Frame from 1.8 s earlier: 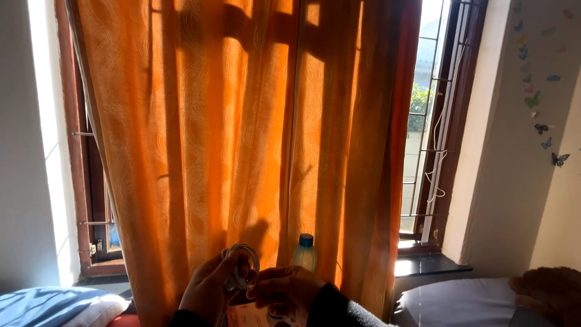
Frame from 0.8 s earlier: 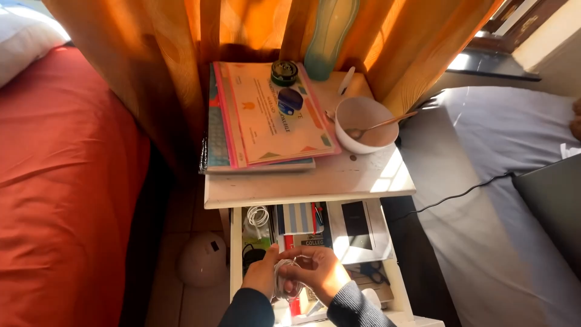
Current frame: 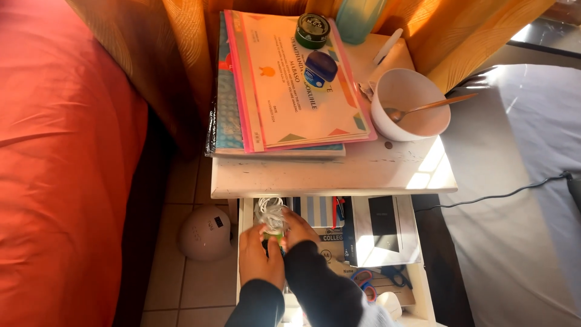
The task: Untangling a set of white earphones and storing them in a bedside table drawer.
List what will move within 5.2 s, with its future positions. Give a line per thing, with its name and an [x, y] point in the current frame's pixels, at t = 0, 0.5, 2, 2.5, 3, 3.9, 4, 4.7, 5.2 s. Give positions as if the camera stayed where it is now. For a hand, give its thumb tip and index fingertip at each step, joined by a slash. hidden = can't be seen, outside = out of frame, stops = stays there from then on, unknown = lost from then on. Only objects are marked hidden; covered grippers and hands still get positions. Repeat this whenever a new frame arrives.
left hand: [271, 240]/[263, 225] outside/[354, 323] outside unknown
right hand: [289, 214]/[286, 211] [409, 299]/[403, 297] [182, 305]/[210, 162] unknown

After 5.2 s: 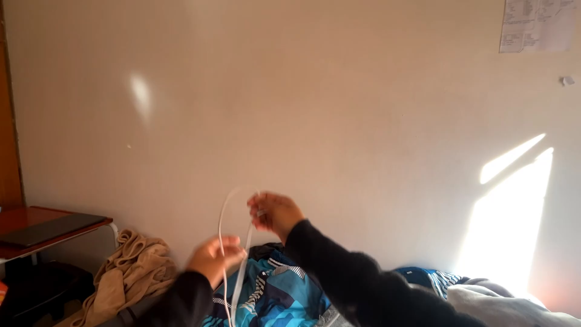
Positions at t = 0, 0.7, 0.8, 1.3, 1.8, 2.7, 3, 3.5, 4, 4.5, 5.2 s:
long white charging cable: [234, 245] [261, 199] [245, 206] [245, 282] [244, 257] [229, 201] [264, 167] [262, 178] [257, 155] [274, 172] [251, 166]
left hand: [244, 254]/[240, 243] [227, 284]/[237, 293] [227, 273]/[241, 283] [226, 249]/[238, 247] [196, 254]/[210, 259] [231, 202]/[227, 190] [255, 183]/[267, 193] [249, 170]/[239, 172] [247, 163]/[255, 168] [259, 184]/[252, 188] [240, 163]/[240, 183]
right hand: [259, 200]/[252, 204] [325, 128]/[317, 120] [311, 181]/[312, 165] [271, 288]/[261, 293] [257, 266]/[246, 284] [262, 164]/[243, 172] [273, 130]/[263, 123] [271, 176]/[263, 183] [269, 134]/[248, 137] [279, 161]/[272, 166] [264, 150]/[249, 151]

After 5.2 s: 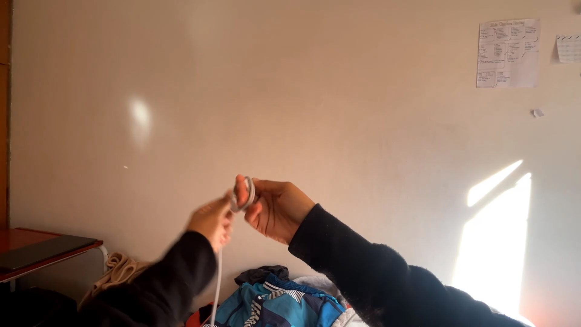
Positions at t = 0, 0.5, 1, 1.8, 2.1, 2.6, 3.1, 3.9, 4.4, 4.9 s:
long white charging cable: [243, 195] [264, 194] [238, 206] [264, 191] [248, 213] [237, 200] [266, 198] [250, 209] [263, 205] [263, 215]
left hand: [233, 192]/[233, 211] [248, 200]/[241, 218] [225, 168]/[213, 194] [248, 221]/[247, 228] [239, 197]/[221, 201] [211, 202]/[217, 220] [243, 225]/[234, 241] [230, 209]/[233, 229] [236, 232]/[245, 241] [249, 263]/[249, 251]
right hand: [255, 179]/[240, 180] [267, 187]/[261, 192] [243, 186]/[230, 205] [263, 184]/[256, 183] [247, 208]/[238, 218] [250, 180]/[226, 188] [264, 197]/[256, 199] [260, 188]/[253, 198] [277, 190]/[260, 188] [262, 216]/[253, 211]

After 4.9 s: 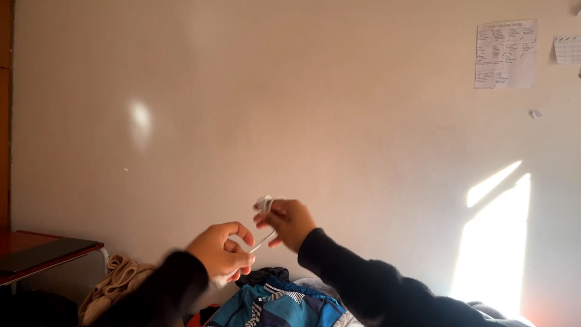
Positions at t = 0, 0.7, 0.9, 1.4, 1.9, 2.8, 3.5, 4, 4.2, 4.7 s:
long white charging cable: [265, 211] [242, 260] [237, 250] [243, 238] [245, 241] [245, 241] [250, 227] [251, 221] [250, 220] [256, 219]
left hand: [252, 259]/[252, 247] [195, 212]/[200, 215] [198, 222]/[203, 224] [197, 228]/[210, 215] [234, 234]/[243, 232] [211, 232]/[208, 224] [219, 227]/[214, 233] [225, 215]/[222, 215] [227, 218]/[229, 217] [242, 217]/[244, 215]
right hand: [264, 212]/[255, 208] [244, 230]/[240, 266] [241, 225]/[241, 250] [249, 216]/[255, 232] [250, 219]/[253, 237] [248, 220]/[251, 234] [256, 204]/[257, 219] [257, 199]/[257, 215] stops

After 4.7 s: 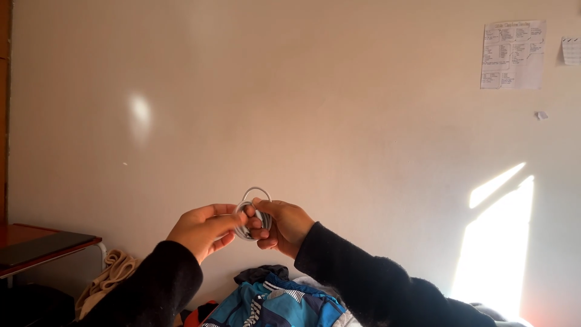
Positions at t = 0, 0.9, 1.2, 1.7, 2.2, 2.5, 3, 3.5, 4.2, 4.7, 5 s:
long white charging cable: [252, 218] [249, 222] [250, 219] [251, 219] [259, 214] [260, 213] [277, 231] [270, 240] [265, 224] [271, 228] [271, 231]
left hand: [238, 216]/[240, 213] [245, 236]/[244, 212] [243, 234]/[245, 214] [246, 234]/[238, 217] [238, 225]/[232, 208] [245, 229]/[241, 221] [237, 234]/[239, 230] [247, 253]/[254, 230] [256, 229]/[253, 221] [254, 231]/[251, 234] [257, 238]/[253, 242]
right hand: [257, 200]/[251, 215] [253, 205]/[251, 222] [255, 203]/[251, 219] [257, 203]/[252, 218] [264, 198]/[260, 215] [264, 197]/[259, 213] [268, 226]/[273, 233] [264, 238]/[267, 246] [264, 219]/[254, 204] [269, 221]/[259, 217] [269, 224]/[263, 222]

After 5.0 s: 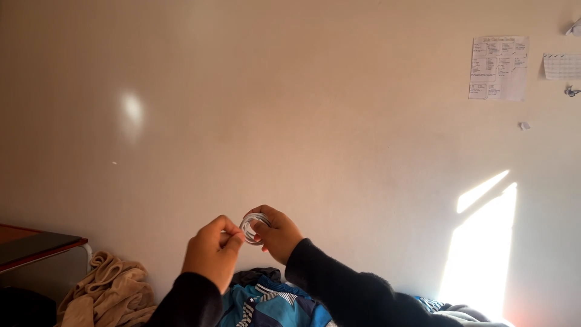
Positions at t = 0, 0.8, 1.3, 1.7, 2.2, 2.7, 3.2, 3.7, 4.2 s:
long white charging cable: [255, 228] [239, 231] [239, 238] [243, 240] [239, 252] [237, 255] [251, 249] [270, 228] [343, 219]
left hand: [241, 235]/[237, 239] [205, 225]/[218, 232] [227, 236]/[222, 234] [233, 238]/[231, 234] [233, 256]/[235, 248] [232, 262]/[233, 256] [248, 259]/[250, 250] [271, 226]/[270, 226] [345, 222]/[339, 208]
right hand: [253, 222]/[247, 220] [241, 223]/[229, 219] [238, 228]/[234, 226] [247, 228]/[244, 223] [245, 253]/[243, 234] [246, 240]/[241, 234] [259, 234]/[257, 228] [286, 220]/[277, 218] [351, 223]/[350, 216]

